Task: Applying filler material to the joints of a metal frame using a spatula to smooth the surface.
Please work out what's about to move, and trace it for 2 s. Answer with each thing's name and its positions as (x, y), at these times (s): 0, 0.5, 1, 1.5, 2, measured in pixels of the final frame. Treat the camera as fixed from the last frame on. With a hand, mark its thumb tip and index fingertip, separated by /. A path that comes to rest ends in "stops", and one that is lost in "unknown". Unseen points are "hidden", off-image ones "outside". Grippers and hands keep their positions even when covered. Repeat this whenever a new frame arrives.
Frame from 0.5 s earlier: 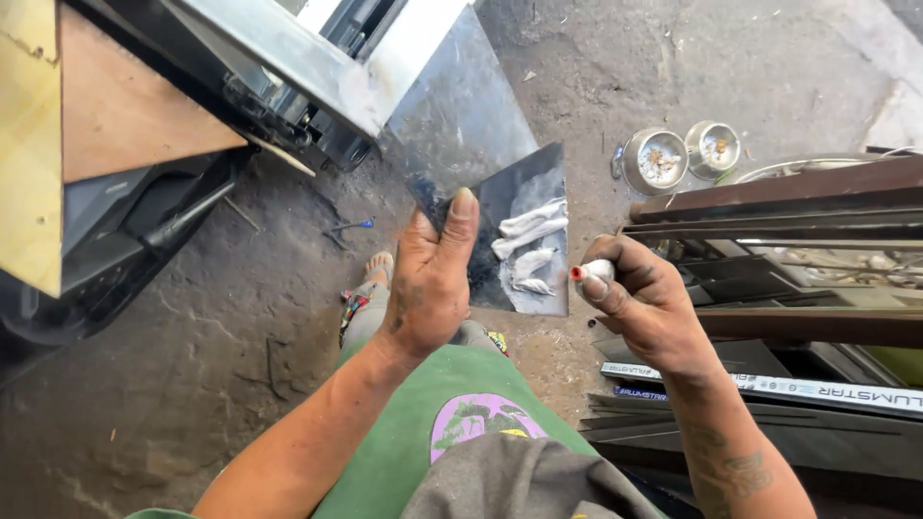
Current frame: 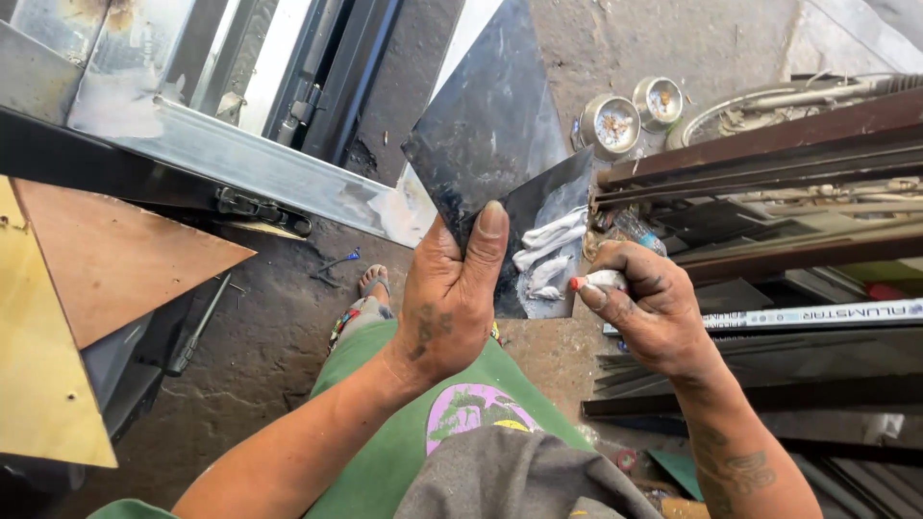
metal spatula plates with white filler: (508, 173) (470, 140) (556, 179) (701, 247) (761, 177)
small white hardener tube with red tip: (600, 281) (552, 256) (779, 331) hidden hidden
left hand: (491, 205)/(515, 180) (449, 187)/(482, 176) (532, 237)/(534, 197) (704, 226)/(700, 259) (764, 159)/(743, 182)
right hand: (584, 284)/(591, 294) (539, 254)/(552, 256) (760, 330)/(762, 329) unknown

